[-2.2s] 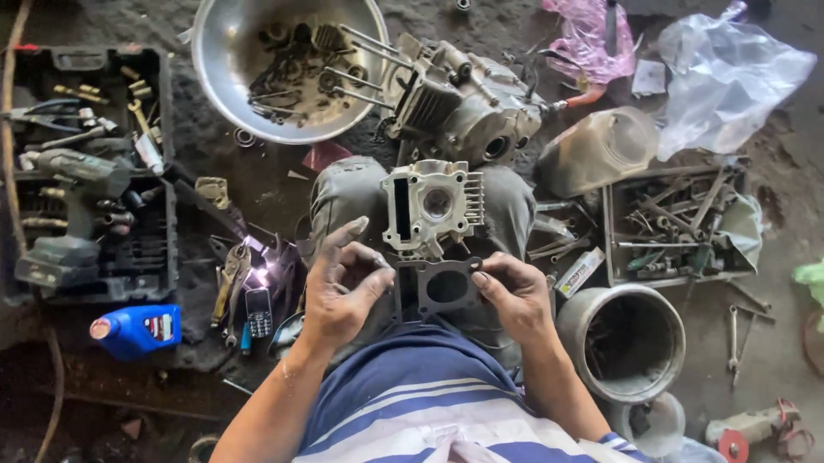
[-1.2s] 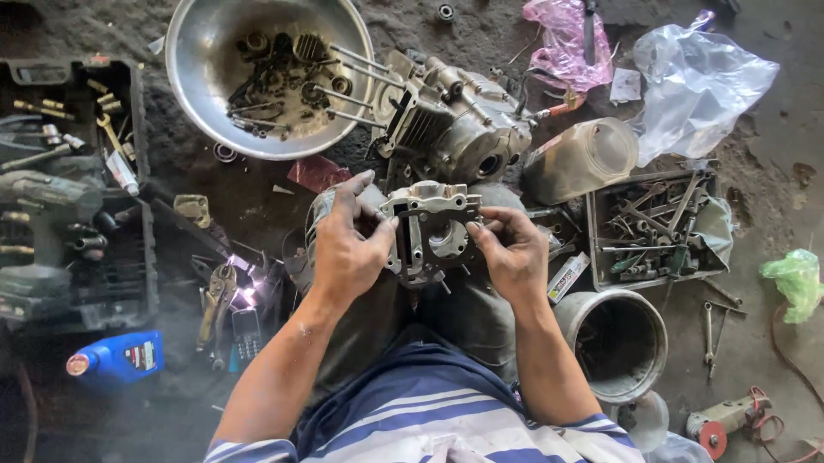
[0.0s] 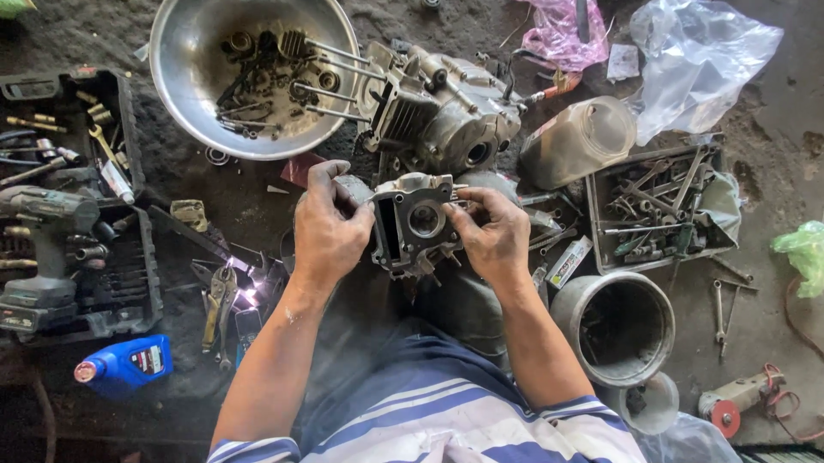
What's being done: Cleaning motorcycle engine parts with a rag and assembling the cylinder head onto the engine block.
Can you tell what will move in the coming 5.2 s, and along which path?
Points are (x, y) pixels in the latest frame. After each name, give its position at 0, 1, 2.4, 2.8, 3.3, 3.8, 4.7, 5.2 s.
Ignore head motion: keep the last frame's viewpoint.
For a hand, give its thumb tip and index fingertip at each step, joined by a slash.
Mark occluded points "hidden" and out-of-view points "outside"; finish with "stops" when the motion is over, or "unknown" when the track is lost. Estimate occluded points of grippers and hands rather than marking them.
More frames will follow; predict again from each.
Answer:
crumpled silver sealant tube: hidden (542, 291) (542, 291) (569, 281) (528, 278) (536, 287) (418, 332) (438, 315)
left hand: (368, 207)/(348, 171) (399, 262)/(390, 230) (415, 254)/(372, 151) (322, 244)/(302, 182) (264, 267)/(224, 238) (460, 334)/(468, 307) (413, 336)/(412, 332) (410, 354)/(423, 303)
right hand: (451, 207)/(459, 194) (431, 246)/(425, 237) (438, 242)/(458, 177) (577, 245)/(568, 245) (526, 277)/(540, 283) (543, 289)/(551, 278) (438, 335)/(432, 329) (444, 323)/(438, 318)

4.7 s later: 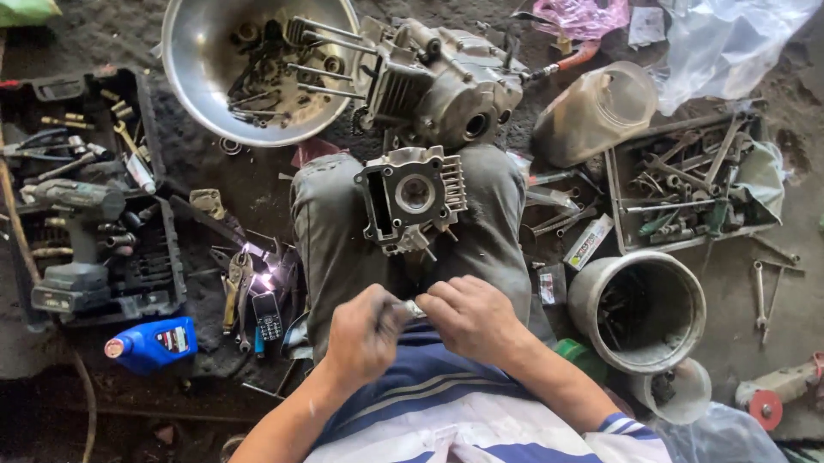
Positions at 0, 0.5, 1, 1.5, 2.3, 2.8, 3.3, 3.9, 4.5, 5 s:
crumpled silver sealant tube: (412, 310) (431, 292) (430, 291) (594, 247) (571, 250) (565, 250) (556, 250) (550, 250) stops
left hand: (401, 311)/(403, 308) (398, 329)/(409, 278) (400, 339)/(414, 289) (349, 249)/(363, 200) (354, 297)/(377, 246) (390, 290)/(401, 232) (356, 278)/(375, 232) (386, 259)/(397, 208) (422, 281)/(406, 217) (411, 264)/(400, 214)
right hand: (428, 311)/(422, 306) (432, 299)/(427, 294) (430, 296)/(427, 294) (620, 230)/(606, 236) (595, 230)/(582, 230) (583, 230)/(571, 231) (572, 229)/(563, 233) (561, 231)/(553, 235) stops

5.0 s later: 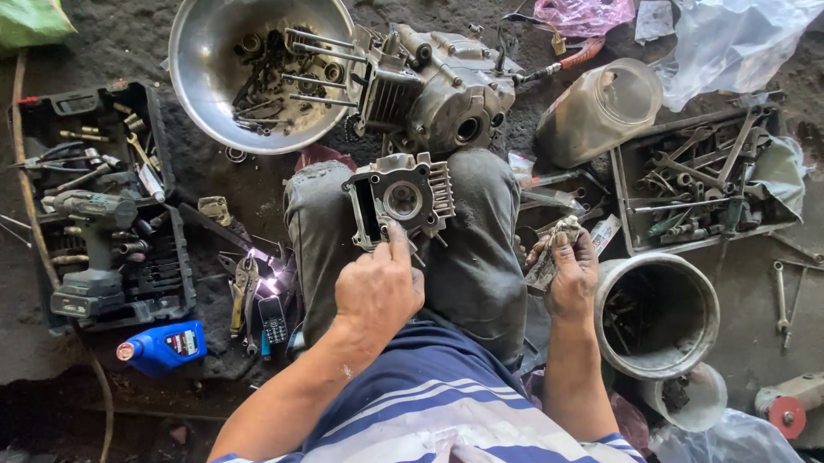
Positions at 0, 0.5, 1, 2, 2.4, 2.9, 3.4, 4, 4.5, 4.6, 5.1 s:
crumpled silver sealant tube: (548, 256) (549, 256) (549, 257) (515, 256) (503, 261) (563, 257) (550, 256) (544, 257) (513, 249) (515, 250) (552, 247)
left hand: (406, 271)/(393, 221) (375, 260)/(386, 220) (404, 277)/(415, 227) (443, 296)/(468, 237) (467, 317)/(498, 257) (421, 272)/(430, 211) (414, 274)/(430, 219) (387, 205)/(396, 148) (473, 304)/(516, 232) (475, 305)/(521, 234) (375, 189)/(409, 162)
right hand: (561, 231)/(556, 239) (559, 235)/(553, 243) (560, 234)/(555, 241) (502, 260)/(503, 257) (490, 268)/(491, 267) (565, 246)/(559, 244) (550, 243)/(545, 241) (541, 249)/(537, 247) (502, 258)/(502, 256) (501, 258)/(500, 257) (546, 244)/(543, 243)

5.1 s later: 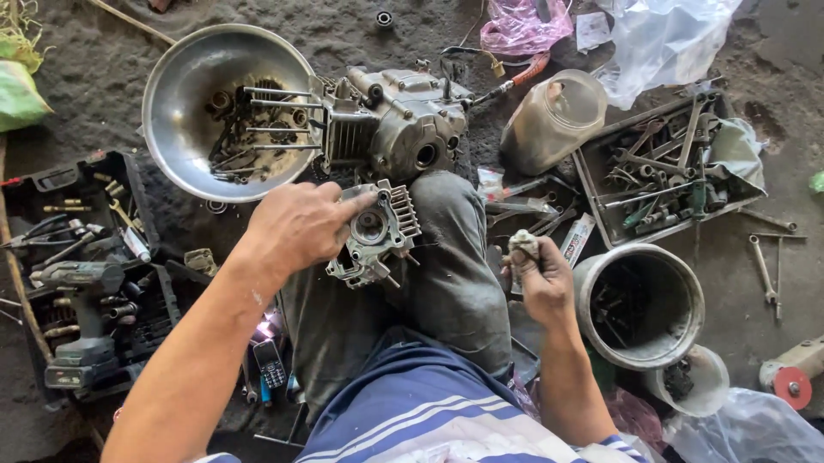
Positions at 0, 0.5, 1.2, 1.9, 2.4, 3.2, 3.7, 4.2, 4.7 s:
crumpled silver sealant tube: (521, 251) (536, 257) (529, 259) (524, 262) (518, 261) (514, 258) (459, 288) (448, 328) (438, 343)
left hand: (343, 220)/(372, 190) (323, 214)/(347, 195) (350, 210)/(382, 184) (332, 223)/(352, 202) (325, 251)/(339, 227) (307, 243)/(321, 214) (373, 312)/(372, 286) (435, 333)/(436, 332) (445, 364)/(413, 345)
right hand: (515, 250)/(512, 248) (534, 248)/(532, 250) (526, 250)/(525, 253) (518, 249)/(516, 253) (514, 248)/(512, 251) (507, 249)/(504, 249) (453, 300)/(451, 293) (446, 330)/(433, 330) (444, 343)/(441, 332)

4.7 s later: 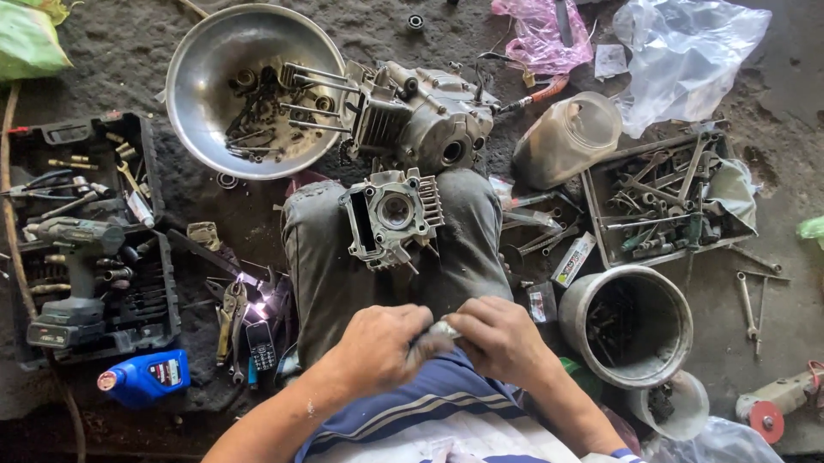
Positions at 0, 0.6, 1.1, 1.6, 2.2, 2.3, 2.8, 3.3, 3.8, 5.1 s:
black cylinder head gasket: (386, 211) (386, 211) (386, 211) (386, 211) (386, 211) (386, 211) (386, 211) (386, 211) (386, 211) (373, 189)
finned aluminium cylinder head: (391, 216) (391, 216) (391, 216) (391, 216) (391, 216) (391, 216) (391, 216) (391, 216) (391, 216) (379, 193)
crumpled silver sealant tube: (445, 329) (498, 294) (516, 280) (511, 274) (515, 270) (520, 270) (519, 271) (535, 279) (524, 304) hidden
left hand: (451, 349)/(420, 330) (438, 297)/(440, 259) (423, 281)/(393, 239) (428, 251)/(400, 191) (398, 264)/(371, 214) (399, 271)/(371, 222) (378, 242)/(358, 188) (377, 311)/(360, 263) (323, 336)/(319, 311) (287, 93)/(291, 68)
right hand: (452, 330)/(449, 319) (490, 304)/(485, 304) (515, 281)/(511, 282) (509, 279)/(504, 280) (511, 274)/(506, 275) (515, 272)/(509, 274) (516, 271)/(512, 271) (530, 269)/(529, 271) (525, 294)/(531, 291) (391, 272)/(453, 154)

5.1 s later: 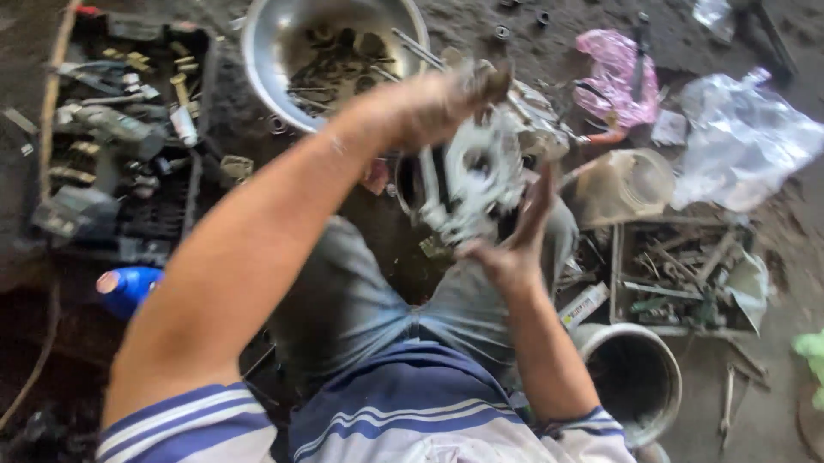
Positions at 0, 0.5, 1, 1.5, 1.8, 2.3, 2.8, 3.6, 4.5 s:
black cylinder head gasket: (469, 174) (246, 119) (254, 162) (270, 158) (264, 160) (259, 170) (257, 161) stops
finned aluminium cylinder head: (471, 180) (251, 124) (255, 162) (268, 162) (267, 164) (261, 173) (259, 164) stops
black keypad phone with flashlight: hidden hidden hidden hidden hidden hidden hidden (249, 279) (174, 181)
left hand: (417, 57)/(423, 35) (219, 135)/(228, 115) (237, 157)/(237, 147) (243, 151)/(251, 155) (241, 149)/(242, 152) (228, 168)/(224, 169) (211, 186)/(193, 184) (275, 288)/(238, 274) (171, 176)/(190, 175)
right hand: (461, 258)/(556, 164) (287, 175)/(312, 91) (290, 191)/(300, 156) (302, 182)/(310, 170) (295, 195)/(305, 183) (293, 205)/(304, 195) (355, 254)/(370, 247) (427, 248)/(426, 238) (295, 197)/(294, 150)

